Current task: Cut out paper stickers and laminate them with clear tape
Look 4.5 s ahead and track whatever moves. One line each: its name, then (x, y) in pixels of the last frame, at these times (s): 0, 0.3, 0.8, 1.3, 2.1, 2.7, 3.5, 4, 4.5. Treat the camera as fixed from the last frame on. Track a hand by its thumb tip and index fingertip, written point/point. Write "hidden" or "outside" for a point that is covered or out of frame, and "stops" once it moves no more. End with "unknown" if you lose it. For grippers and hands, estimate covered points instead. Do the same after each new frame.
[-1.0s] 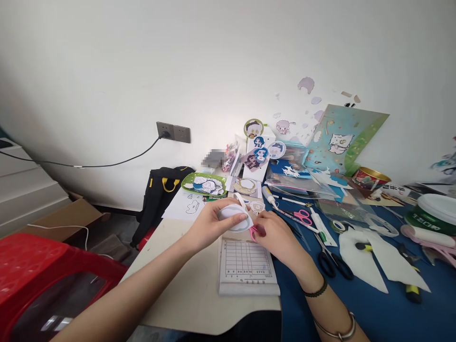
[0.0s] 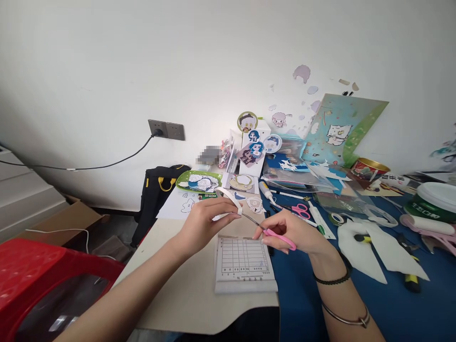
white oval paper cutout: (224, 217) (225, 218) (229, 220) (234, 228) (215, 207) (221, 203) (242, 233) (242, 224) (234, 202)
thin white tape roll: (227, 198) (230, 201) (233, 207) (245, 207) (225, 185) (225, 186) (247, 207) (274, 184) (256, 194)
small pink-handled scissors: (269, 232) (271, 231) (270, 233) (269, 233) (261, 222) (248, 233) stops
left hand: (239, 216)/(241, 218) (240, 218)/(242, 220) (242, 222)/(244, 223) (247, 228)/(247, 231) (221, 193)/(225, 196) (228, 205)/(234, 205) (243, 229)/(258, 234) (233, 223)/(255, 229) (227, 209)/(247, 201)
right hand: (262, 241)/(256, 245) (264, 244)/(255, 245) (266, 245)/(254, 246) (261, 249)/(254, 245) (250, 227)/(257, 227) (250, 213)/(246, 214) (248, 216)/(246, 215) (277, 193)/(272, 194) (251, 212)/(250, 211)

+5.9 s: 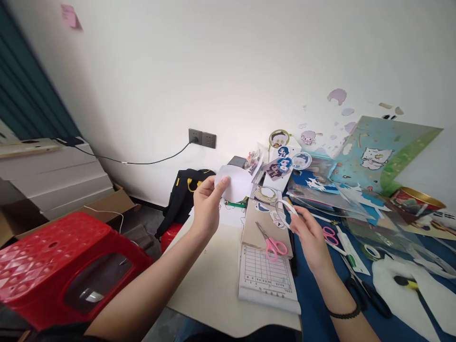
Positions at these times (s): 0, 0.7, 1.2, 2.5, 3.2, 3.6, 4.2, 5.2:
white oval paper cutout: (234, 183) (261, 177) (284, 124) (258, 211) (255, 211) (253, 213) (264, 217) (262, 229)
thin white tape roll: (289, 209) (287, 213) (294, 210) (288, 222) (299, 234) (303, 244) (287, 257) (287, 259)
left hand: (228, 178)/(228, 184) (243, 178)/(262, 185) (262, 126)/(288, 140) (257, 205)/(250, 209) (260, 203)/(258, 205) (261, 206)/(251, 204) (265, 211)/(270, 215) (268, 217)/(269, 233)
right hand: (293, 212)/(287, 209) (295, 209)/(289, 208) (293, 208)/(286, 206) (303, 217)/(300, 215) (316, 224)/(316, 225) (317, 228)/(315, 229) (285, 225)/(279, 225) (281, 224)/(283, 216)

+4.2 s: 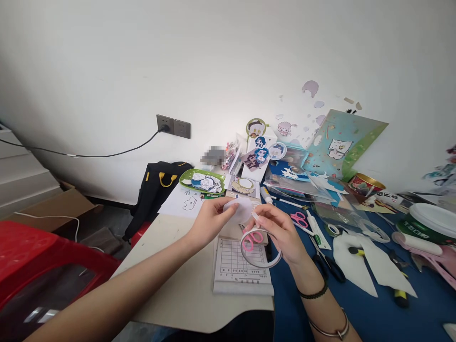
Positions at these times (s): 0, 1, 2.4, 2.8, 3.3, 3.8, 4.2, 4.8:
white oval paper cutout: (239, 210) (237, 223) (237, 219) (244, 228) (234, 239) (232, 212) (227, 205) (233, 216)
thin white tape roll: (260, 248) (260, 250) (262, 243) (256, 232) (250, 217) (244, 202) (239, 199) (238, 203)
small pink-handled scissors: (250, 237) (250, 237) (250, 237) (250, 237) (249, 235) (249, 234) (252, 238) (273, 235)
left hand: (240, 204)/(245, 207) (243, 210)/(244, 226) (248, 209)/(249, 216) (235, 191)/(236, 211) (249, 239)/(247, 242) (246, 212)/(249, 210) (241, 205)/(237, 205) (249, 222)/(253, 222)
right hand: (259, 216)/(254, 217) (255, 216)/(258, 207) (254, 218)/(254, 209) (262, 229)/(265, 235) (253, 238)/(252, 244) (254, 232)/(251, 228) (262, 245)/(257, 242) (264, 249)/(259, 247)

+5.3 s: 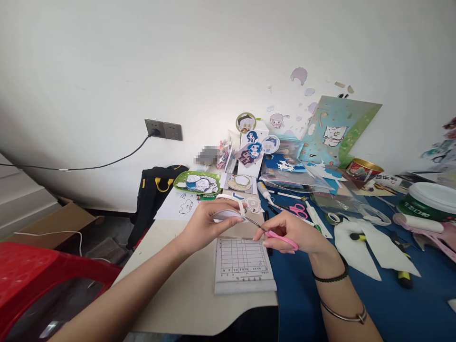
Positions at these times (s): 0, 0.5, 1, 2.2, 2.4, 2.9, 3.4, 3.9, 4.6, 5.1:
white oval paper cutout: (228, 216) (229, 215) (229, 218) (230, 226) (230, 229) (225, 212) (236, 212) (232, 224) (229, 213) (231, 217)
thin white tape roll: (231, 202) (235, 203) (241, 221) (244, 208) (242, 211) (252, 202) (261, 206) (253, 209) (254, 254) (256, 247)
small pink-handled scissors: (271, 234) (267, 232) (277, 227) (251, 235) stops
left hand: (243, 220)/(247, 222) (243, 219)/(247, 220) (243, 224)/(248, 223) (244, 227)/(253, 229) (239, 226)/(251, 227) (226, 212)/(241, 209) (232, 218)/(251, 213) (241, 217)/(239, 219) (234, 204)/(235, 204) (237, 208)/(239, 207)
right hand: (261, 245)/(255, 246) (259, 242)/(253, 245) (267, 242)/(259, 235) (246, 214)/(256, 210) (253, 211)/(259, 204) (260, 208)/(259, 198) (253, 213)/(258, 204) (245, 218)/(255, 212) (245, 219)/(246, 225) (246, 214)/(247, 220)

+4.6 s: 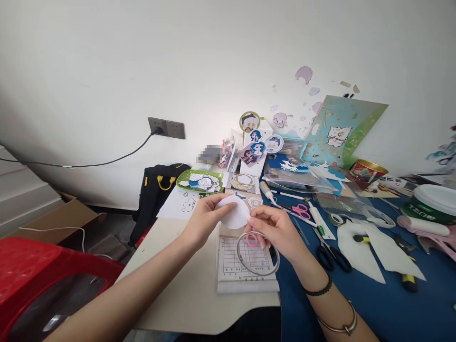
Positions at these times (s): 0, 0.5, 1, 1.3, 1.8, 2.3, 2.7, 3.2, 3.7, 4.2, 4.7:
white oval paper cutout: (233, 212) (234, 216) (233, 218) (234, 219) (234, 220) (233, 221) (233, 234) (231, 247) (234, 226) (230, 212) (229, 217)
thin white tape roll: (258, 254) (260, 247) (263, 244) (263, 244) (263, 243) (263, 244) (253, 207) (243, 216) (246, 223) (236, 201) (232, 201)
small pink-handled scissors: (252, 238) (252, 238) (252, 238) (252, 238) (252, 238) (252, 238) (252, 238) (252, 238) (252, 238) (268, 233) (274, 236)
left hand: (238, 203)/(239, 203) (240, 207)/(242, 207) (241, 209)/(242, 209) (245, 212)/(244, 210) (246, 210)/(243, 216) (246, 210)/(243, 215) (236, 197)/(241, 216) (242, 245)/(241, 244) (244, 224)/(240, 228) (238, 215)/(241, 216) (243, 223)/(246, 224)
right hand: (249, 219)/(250, 225) (250, 214)/(251, 219) (248, 215)/(250, 221) (249, 215)/(250, 222) (247, 216)/(249, 223) (248, 216)/(249, 222) (262, 231)/(247, 232) (252, 235)/(237, 239) (256, 227)/(248, 221) (274, 245)/(269, 239) (262, 254)/(261, 250)

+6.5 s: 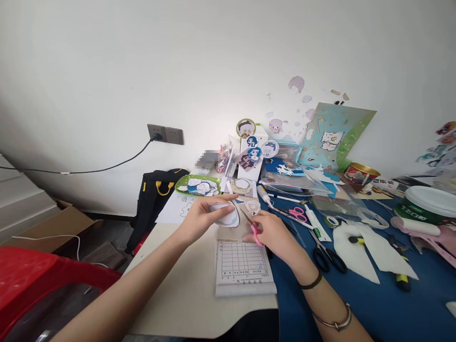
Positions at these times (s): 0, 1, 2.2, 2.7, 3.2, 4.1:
white oval paper cutout: (225, 214) (235, 225) (207, 221) (223, 230) (231, 218) (234, 225)
thin white tape roll: (233, 211) (242, 213) (261, 239) (256, 254) (260, 241) (266, 242)
left hand: (234, 208)/(236, 212) (243, 225)/(242, 227) (222, 210)/(222, 207) (238, 221)/(244, 228) (236, 207)/(238, 209) (240, 213)/(245, 216)
right hand: (248, 237)/(252, 234) (258, 210)/(252, 213) (260, 213)/(260, 211) (252, 227)/(253, 223) (258, 214)/(257, 212) (249, 218)/(249, 224)

